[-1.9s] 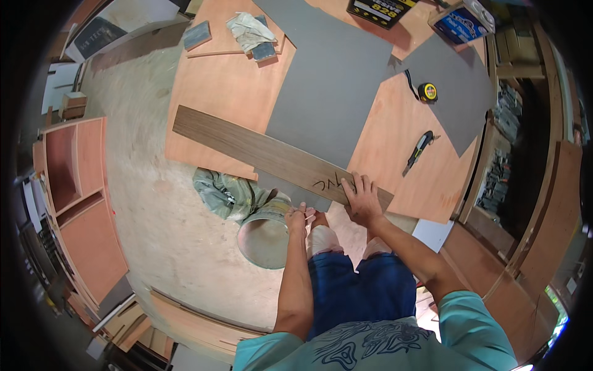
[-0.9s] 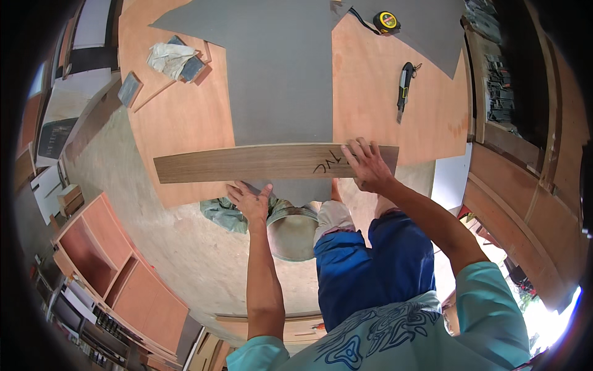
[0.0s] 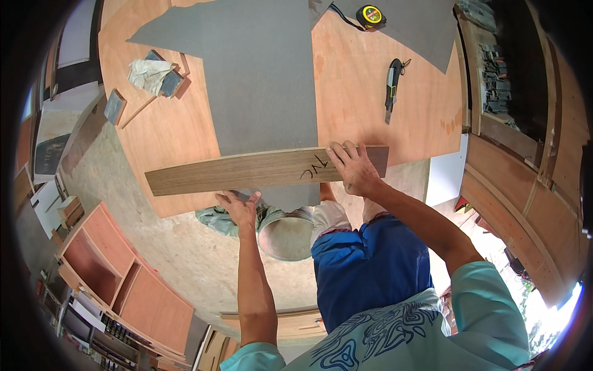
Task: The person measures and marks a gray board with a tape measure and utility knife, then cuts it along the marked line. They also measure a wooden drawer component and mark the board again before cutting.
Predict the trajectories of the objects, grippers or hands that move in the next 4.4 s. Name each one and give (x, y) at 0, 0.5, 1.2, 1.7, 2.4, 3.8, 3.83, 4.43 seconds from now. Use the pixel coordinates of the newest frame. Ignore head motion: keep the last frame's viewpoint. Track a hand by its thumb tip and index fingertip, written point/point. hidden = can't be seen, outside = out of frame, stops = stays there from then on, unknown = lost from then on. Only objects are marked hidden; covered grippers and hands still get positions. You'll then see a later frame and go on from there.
left hand: (252, 196)/(220, 185) (256, 196)/(220, 185) (256, 194)/(220, 185) (258, 194)/(219, 187) (258, 195)/(219, 187) (236, 190)/(233, 148) (236, 191)/(233, 149) (231, 189)/(234, 154)

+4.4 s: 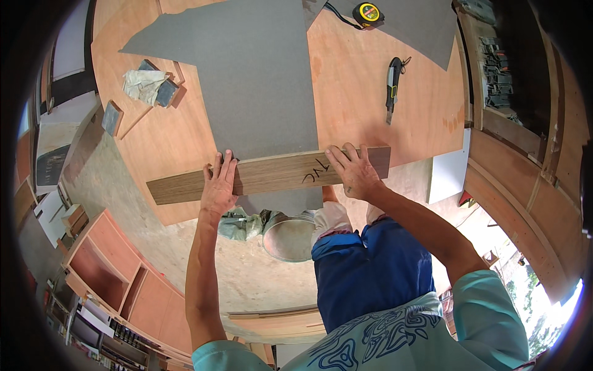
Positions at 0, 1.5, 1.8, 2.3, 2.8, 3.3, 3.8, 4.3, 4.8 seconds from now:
long wood-grain plank: (268, 173) (260, 180) (261, 178) (260, 177) (262, 177) (268, 174) (268, 174) (267, 175) (249, 177)
left hand: (233, 195)/(234, 161) (196, 173)/(192, 204) (201, 167)/(192, 197) (201, 168)/(190, 201) (201, 168)/(191, 199) (199, 167)/(195, 189) (197, 168)/(196, 187) (207, 177)/(195, 197) (229, 174)/(222, 190)
right hand: (348, 179)/(331, 150) (350, 178)/(333, 150) (350, 176)/(334, 149) (349, 175)/(334, 150) (349, 178)/(333, 151) (346, 179)/(331, 152) (345, 181)/(330, 152) (372, 132)/(385, 109) (398, 85)/(388, 76)

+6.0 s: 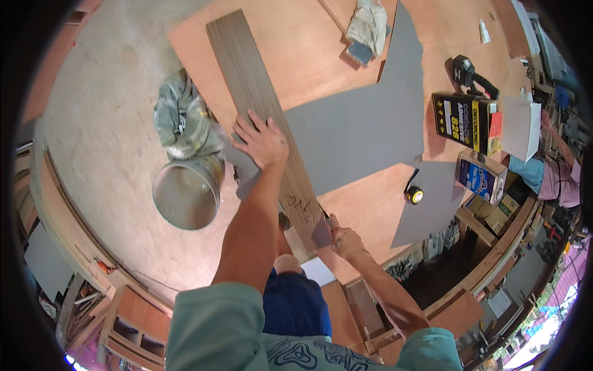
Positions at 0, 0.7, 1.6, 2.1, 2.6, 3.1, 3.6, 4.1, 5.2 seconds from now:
black and yellow utility knife: (329, 221) (294, 134) (293, 135) (344, 228) (294, 131) (306, 169) (308, 154) (321, 209) (317, 199)
right hand: (334, 233)/(336, 213) (299, 152)/(304, 146) (297, 153)/(304, 149) (347, 236)/(350, 219) (294, 143)/(303, 143) (306, 181)/(310, 180) (308, 169)/(315, 171) (322, 219)/(326, 214) (317, 208)/(323, 206)

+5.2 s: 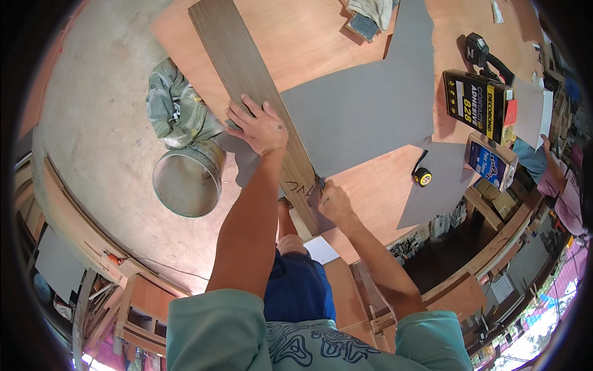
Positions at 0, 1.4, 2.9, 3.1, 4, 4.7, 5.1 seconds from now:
large gray laminate sheet: (359, 113) (359, 113) (352, 111) (367, 112) (424, 145) (439, 254) (437, 206)
small gray laminate offcut: hidden hidden hidden hidden (249, 165) (249, 165) (243, 153)
black and yellow utility knife: (321, 183) (353, 221) (391, 197) stops
left hand: (266, 105)/(243, 99) (258, 107)/(236, 100) (258, 105)/(235, 98) (258, 103)/(236, 96) (255, 101)/(233, 93) (246, 93)/(223, 83) (231, 155)/(223, 152)
right hand: (322, 192)/(327, 189) (345, 224)/(346, 212) (426, 98)/(434, 82) (433, 95)/(438, 86) (469, 157)/(476, 147) (404, 296)/(407, 288) (409, 233)/(410, 229)

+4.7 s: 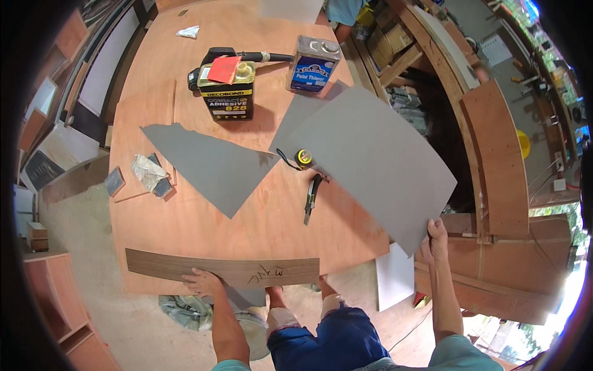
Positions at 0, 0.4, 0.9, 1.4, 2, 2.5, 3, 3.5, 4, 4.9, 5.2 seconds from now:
long wood-grain plank: (221, 271) (221, 271) (221, 267) (214, 236) (206, 240) (213, 249) (215, 256) (213, 254) (177, 265) (180, 266) (182, 267)
large gray laminate sheet: (382, 162) (359, 136) (352, 140) stops
small gray laminate offcut: (241, 295) (229, 293) (232, 291) (236, 297) (264, 356) (233, 329) stops
left hand: (193, 269)/(183, 277) (235, 299)/(236, 302) (249, 296)/(251, 295) (262, 319)/(256, 313) (279, 367)/(277, 362) (272, 365)/(275, 365) (271, 355)/(273, 354) (268, 357)/(271, 356) (259, 357)/(263, 356) (294, 254)/(292, 258) (325, 272)/(318, 271)
right hand: (430, 216)/(426, 207) (383, 174)/(382, 170) (303, 285)/(290, 261) (310, 249)/(285, 228) (308, 249)/(284, 227) (272, 222)/(274, 215) (226, 250)/(226, 230) (282, 268)/(264, 241) (222, 287)/(216, 266) (393, 296)/(391, 294) (400, 301)/(396, 307)

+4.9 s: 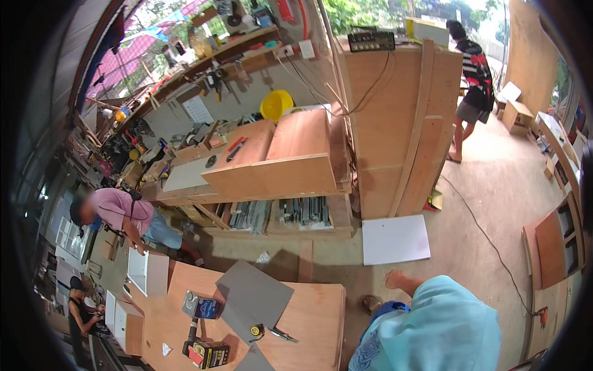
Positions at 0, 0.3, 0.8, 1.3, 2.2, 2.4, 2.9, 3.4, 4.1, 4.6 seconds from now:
yellow and black tape measure: (257, 330) (257, 330) (257, 330) (257, 330) (257, 330) (257, 330) (256, 330) (303, 349) (393, 261) (431, 235)
left hand: (317, 352)/(321, 353) (333, 340)/(334, 342) (360, 364)/(363, 364) outside/(353, 370) (316, 364)/(314, 366) (296, 360)/(293, 363) (269, 327)/(260, 323) (305, 344)/(305, 344) (392, 266)/(388, 256) (337, 196)/(326, 177)
right hand: (387, 282)/(388, 279) (400, 268)/(407, 270) (400, 254)/(402, 253) (381, 267)/(378, 268) (448, 287)/(450, 287) (459, 287)/(462, 287) (498, 316)/(501, 315) (468, 320)/(470, 323) (392, 254)/(383, 263) (430, 230)/(421, 238)

